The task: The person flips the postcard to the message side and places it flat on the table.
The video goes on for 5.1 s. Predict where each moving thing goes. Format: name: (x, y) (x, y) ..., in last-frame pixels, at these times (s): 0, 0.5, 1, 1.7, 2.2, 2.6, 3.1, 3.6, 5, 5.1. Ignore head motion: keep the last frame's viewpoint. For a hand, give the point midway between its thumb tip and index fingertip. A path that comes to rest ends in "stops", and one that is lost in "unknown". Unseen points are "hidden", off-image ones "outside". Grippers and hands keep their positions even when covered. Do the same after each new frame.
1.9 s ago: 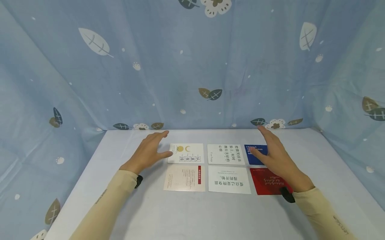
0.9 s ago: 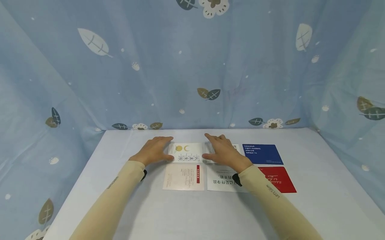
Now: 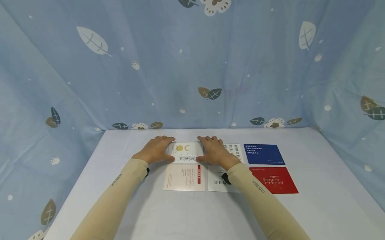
left hand: (172, 150) (171, 147) (171, 147) (170, 144) (169, 150) (168, 150) (168, 150) (169, 150) (168, 144) (167, 143)
right hand: (195, 149) (195, 149) (197, 145) (201, 146) (202, 150) (201, 151) (202, 150) (202, 150) (206, 142) (207, 142)

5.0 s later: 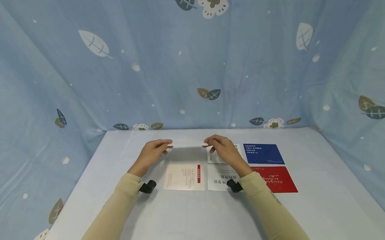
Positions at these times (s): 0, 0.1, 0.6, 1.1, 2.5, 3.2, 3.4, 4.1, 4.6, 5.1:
left hand: (168, 144) (167, 143) (170, 146) (170, 145) (171, 151) stops
right hand: (206, 142) (206, 142) (204, 146) (203, 147) (201, 154) stops

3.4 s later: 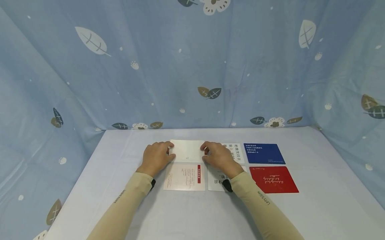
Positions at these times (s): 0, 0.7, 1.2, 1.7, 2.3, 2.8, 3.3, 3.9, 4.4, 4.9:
left hand: (172, 152) (172, 155) (172, 155) (171, 154) (168, 157) (167, 164) (168, 170) (169, 173) stops
right hand: (201, 155) (201, 156) (201, 156) (201, 153) (204, 153) (203, 160) (202, 169) (199, 175) stops

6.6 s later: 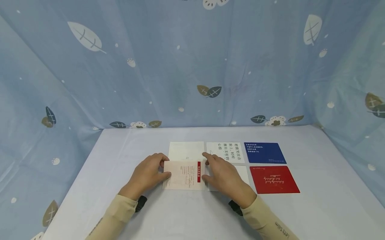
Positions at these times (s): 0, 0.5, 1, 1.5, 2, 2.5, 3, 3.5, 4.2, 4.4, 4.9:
pale pink postcard with red label: (184, 175) (184, 175) (185, 175) (185, 176) (185, 177) (185, 176) (186, 167) (188, 166) (188, 166) (189, 166) (186, 168)
right hand: (202, 168) (202, 169) (203, 171) (204, 174) (204, 178) (204, 177) (205, 171) (209, 165) (206, 171) (207, 170) (204, 171)

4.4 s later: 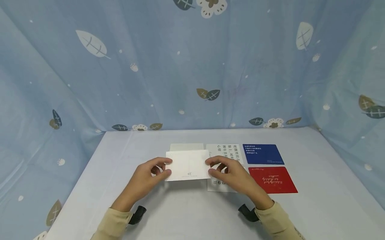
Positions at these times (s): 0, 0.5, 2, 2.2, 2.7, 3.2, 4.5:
pale pink postcard with red label: (188, 165) (186, 168) (182, 180) stops
left hand: (169, 169) (167, 169) (166, 182) (166, 181) (167, 180) (167, 181) (174, 166)
right hand: (206, 169) (203, 171) (199, 184) (200, 183) (200, 182) (200, 183) (220, 168)

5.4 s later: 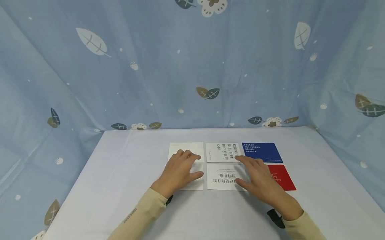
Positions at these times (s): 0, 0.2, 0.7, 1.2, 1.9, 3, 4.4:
left hand: (199, 167) (205, 167) (213, 171) (212, 174) (213, 174) (213, 171) (207, 172)
right hand: (235, 172) (238, 172) (240, 174) (238, 177) (238, 176) (245, 170) (247, 179)

